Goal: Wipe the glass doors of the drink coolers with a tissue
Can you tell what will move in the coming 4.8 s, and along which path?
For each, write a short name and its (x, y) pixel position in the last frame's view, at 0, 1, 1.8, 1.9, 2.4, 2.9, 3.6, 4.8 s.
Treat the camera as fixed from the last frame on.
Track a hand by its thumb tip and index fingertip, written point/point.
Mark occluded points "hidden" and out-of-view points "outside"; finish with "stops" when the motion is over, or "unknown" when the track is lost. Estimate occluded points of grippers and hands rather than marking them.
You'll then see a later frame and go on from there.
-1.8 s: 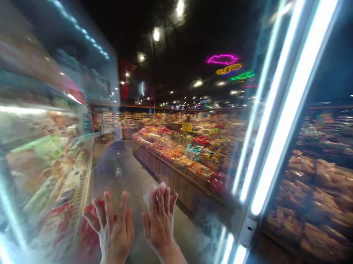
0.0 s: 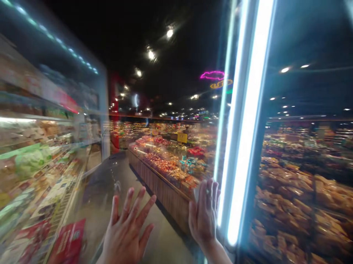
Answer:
white tissue: (203, 194) (117, 192) (67, 184) (67, 176) (51, 140) (17, 82) (56, 139) (187, 123)
left hand: (155, 222)/(154, 198) (94, 202)/(88, 179) (55, 202)/(46, 178) (53, 202)/(45, 179) (50, 204)/(48, 182) (41, 187)/(32, 163) (36, 171)/(15, 144) (173, 156)/(173, 126)
right hand: (192, 201)/(204, 185) (108, 215)/(109, 179) (58, 217)/(53, 172) (62, 208)/(49, 167) (50, 177)/(32, 132) (17, 130)/(8, 79) (60, 172)/(40, 129) (170, 143)/(188, 108)

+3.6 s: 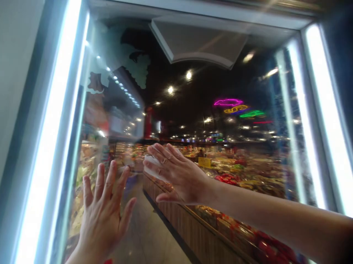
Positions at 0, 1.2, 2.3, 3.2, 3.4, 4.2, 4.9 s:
white tissue: (154, 165) (265, 154) (242, 146) (160, 168) (127, 140) (93, 192) (123, 250)
left hand: (129, 194)/(130, 169) (264, 187)/(271, 158) (244, 164)/(260, 144) (162, 178)/(173, 154) (136, 158)/(138, 132) (108, 213)/(104, 189) (132, 260)/(139, 235)
right hand: (157, 197)/(145, 156) (245, 172)/(268, 140) (254, 165)/(276, 140) (196, 191)/(206, 161) (182, 191)/(194, 162) (166, 212)/(181, 185) (171, 251)/(176, 224)

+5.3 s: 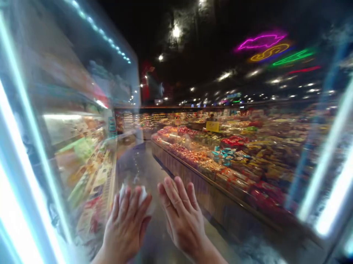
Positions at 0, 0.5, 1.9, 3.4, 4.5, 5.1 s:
white tissue: (132, 199) (161, 175) (171, 208) (72, 205) (116, 180) (191, 215)
left hand: (148, 211)/(148, 193) (178, 196)/(181, 176) (185, 213)/(189, 197) (91, 214)/(72, 203) (136, 194)/(124, 178) (200, 217)/(203, 200)
right hand: (170, 205)/(162, 186) (193, 199)/(203, 181) (202, 203)/(208, 189) (153, 219)/(154, 209) (173, 206)/(179, 193) (215, 206)/(228, 194)

